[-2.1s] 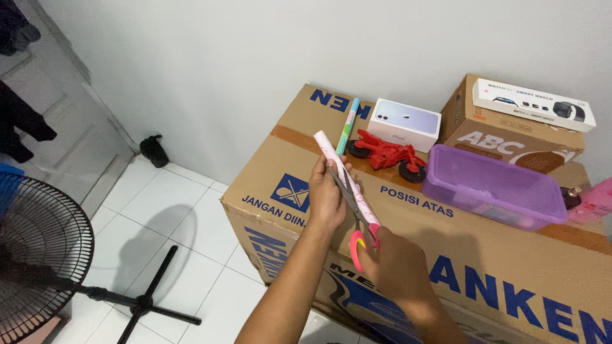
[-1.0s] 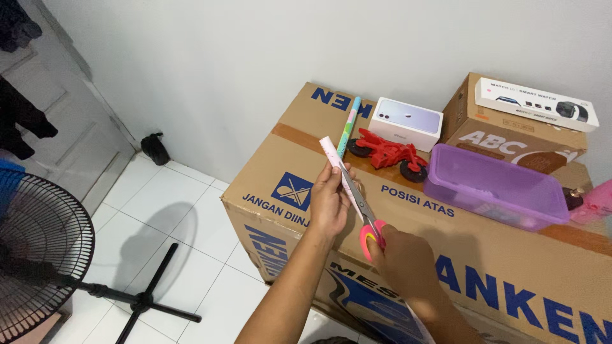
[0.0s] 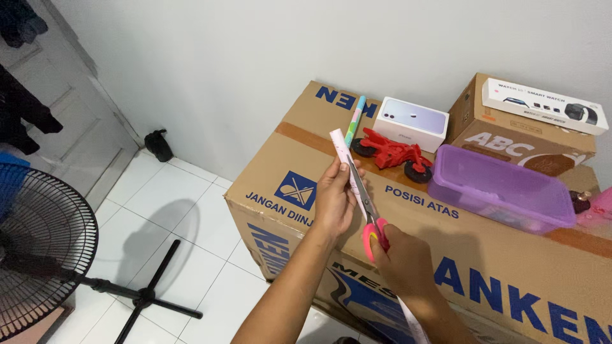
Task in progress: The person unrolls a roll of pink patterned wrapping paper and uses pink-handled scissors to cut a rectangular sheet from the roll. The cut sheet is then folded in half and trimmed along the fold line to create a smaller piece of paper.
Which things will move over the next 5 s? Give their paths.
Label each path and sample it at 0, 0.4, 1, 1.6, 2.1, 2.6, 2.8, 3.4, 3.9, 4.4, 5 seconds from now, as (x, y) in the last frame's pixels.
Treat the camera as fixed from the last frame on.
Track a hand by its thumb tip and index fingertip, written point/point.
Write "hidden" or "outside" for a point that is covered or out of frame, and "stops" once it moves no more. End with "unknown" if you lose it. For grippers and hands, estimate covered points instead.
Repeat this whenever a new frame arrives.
pink patterned wrapping paper: (371, 222) (369, 225) (372, 238) (373, 226) (373, 224) (373, 223) (373, 225) (374, 229) (371, 228) (370, 230) (386, 238)
pink-handled scissors: (368, 209) (368, 210) (368, 212) (378, 216) (374, 213) (377, 209) (375, 212) (374, 213) (377, 207) (378, 207) (392, 177)
left hand: (344, 164)/(357, 160) (342, 165)/(356, 162) (362, 181)/(375, 178) (343, 157)/(349, 148) (343, 161)/(346, 150) (344, 162)/(352, 147) (346, 161)/(356, 147) (350, 169)/(357, 155) (350, 167)/(357, 153) (353, 172)/(362, 160) (366, 176)/(372, 162)
right hand: (371, 237)/(385, 245) (371, 239)/(386, 246) (367, 235)/(379, 237) (381, 240)/(397, 245) (380, 242)/(393, 246) (379, 234)/(397, 240) (374, 233)/(381, 244) (374, 238)/(388, 248) (386, 237)/(380, 246) (388, 235)/(381, 243) (385, 198)/(391, 187)

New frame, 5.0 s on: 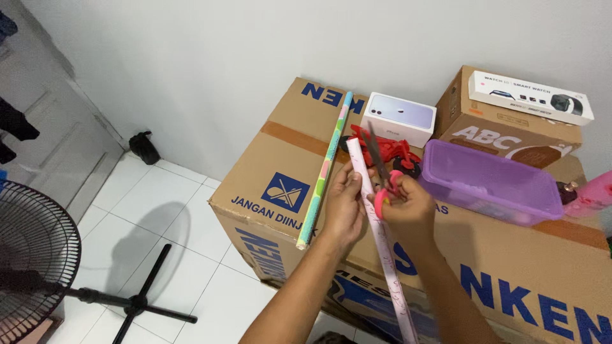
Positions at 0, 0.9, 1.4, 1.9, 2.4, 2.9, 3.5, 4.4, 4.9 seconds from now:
pink patterned wrapping paper: (379, 234) (385, 254) (377, 234) (377, 234) (375, 233) (374, 233) (372, 228) (377, 231) (382, 242)
pink-handled scissors: (382, 172) (384, 167) (387, 215) (387, 213) (385, 211) (386, 210) (390, 210) (386, 210) (388, 200)
left hand: (356, 172)/(361, 157) (371, 191)/(378, 179) (353, 173)/(355, 159) (354, 171)/(357, 157) (356, 173)/(360, 158) (358, 171)/(363, 156) (355, 166)/(359, 151) (357, 170)/(361, 154) (375, 183)/(381, 168)
right hand: (375, 194)/(382, 183) (381, 183)/(392, 169) (394, 239)/(392, 258) (391, 232)/(392, 258) (381, 237)/(382, 241) (384, 236)/(386, 245) (398, 231)/(398, 255) (389, 233)/(384, 252) (389, 224)/(386, 245)

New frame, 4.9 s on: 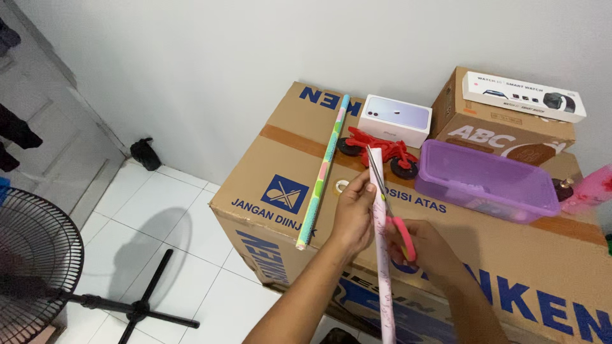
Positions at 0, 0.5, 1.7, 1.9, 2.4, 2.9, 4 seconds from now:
pink patterned wrapping paper: (382, 244) (389, 245) (325, 185) (331, 162) (313, 159) (313, 141) (302, 106)
pink-handled scissors: (386, 202) (415, 181) (397, 231) (394, 218) (501, 209) (479, 208) (410, 259)
left hand: (374, 185)/(380, 171) (379, 185)/(383, 169) (250, 120)/(260, 112) (339, 162)/(341, 147) (309, 150)/(310, 130) (378, 185)/(362, 155) (347, 156)/(335, 127)
right hand: (388, 225)/(385, 246) (394, 202)/(402, 200) (412, 258)/(405, 246) (409, 241)/(406, 229) (457, 231)/(456, 225) (435, 235)/(438, 229) (413, 308)/(433, 303)

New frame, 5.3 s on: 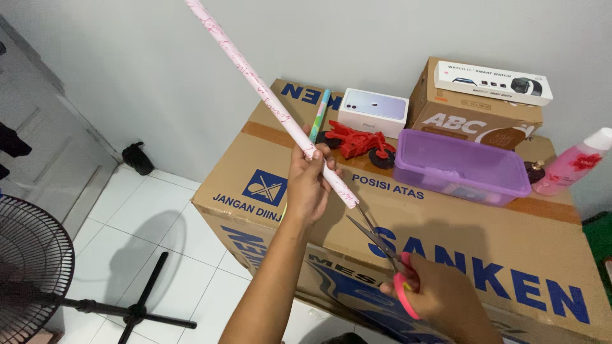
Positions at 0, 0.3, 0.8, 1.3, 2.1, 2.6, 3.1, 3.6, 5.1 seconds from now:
pink patterned wrapping paper: (273, 102) (280, 101) (261, 124) (248, 110) (280, 108) (287, 108) (287, 109) (288, 112) (249, 118)
pink-handled scissors: (386, 248) (388, 252) (387, 245) (392, 244) (391, 250) (387, 247) (387, 247) (386, 246) (286, 148)
left hand: (319, 151)/(308, 128) (321, 153)/(315, 131) (312, 157)/(304, 139) (312, 156)/(304, 135) (324, 158)/(318, 135) (329, 161)/(324, 136) (330, 165)/(325, 140) (331, 169)/(326, 144) (263, 182)/(265, 164)
right hand: (381, 288)/(404, 268) (389, 281)/(409, 253) (383, 283)/(406, 281) (384, 278)/(411, 261) (379, 281)/(404, 262) (387, 266)/(394, 272) (387, 269)/(399, 280) (392, 266)/(394, 275) (285, 168)/(292, 169)

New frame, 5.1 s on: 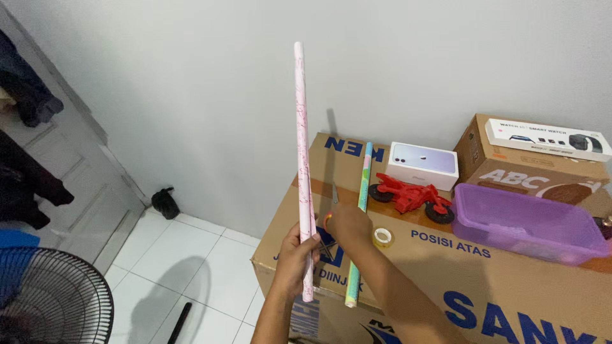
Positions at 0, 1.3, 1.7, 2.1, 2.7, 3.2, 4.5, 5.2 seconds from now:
pink patterned wrapping paper: (304, 172) (432, 237) (474, 258) (482, 257) (483, 266) (482, 268) (490, 285) (487, 282)
pink-handled scissors: (335, 199) (375, 227) stops
left hand: (319, 237)/(317, 217) (471, 265)/(447, 239) (467, 275)/(445, 235) (497, 280)/(466, 257) (481, 277)/(450, 258) (450, 269)/(456, 249) (436, 269)/(451, 262) (411, 254)/(415, 246)
right hand: (332, 218)/(338, 219) (467, 277)/(463, 281) (507, 283)/(501, 290) (525, 284)/(514, 284) (542, 274)/(530, 280) (551, 289)/(549, 288) (572, 278)/(572, 272) (567, 290)/(568, 293)

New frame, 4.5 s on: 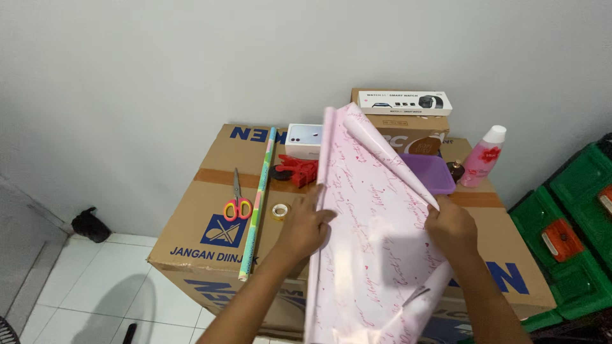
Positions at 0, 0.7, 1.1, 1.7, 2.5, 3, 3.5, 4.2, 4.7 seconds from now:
pink patterned wrapping paper: (371, 227) (370, 226) (367, 230) (362, 235) (361, 239) (336, 219) (310, 201) (325, 216) (340, 214)
left hand: (323, 224)/(334, 215) (305, 217)/(308, 209) (296, 223)/(308, 199) (327, 236)/(330, 232) (333, 248)/(320, 217) (277, 249)/(280, 219) (243, 200)/(245, 173) (385, 243)/(375, 243) (385, 257)/(380, 248)
right hand: (431, 208)/(433, 204) (429, 218)/(433, 221) (429, 229)/(431, 222) (424, 234)/(425, 224) (425, 225)/(424, 218) (412, 197)/(412, 190) (383, 194)/(376, 198) (394, 210)/(390, 212) (402, 215)/(396, 220)

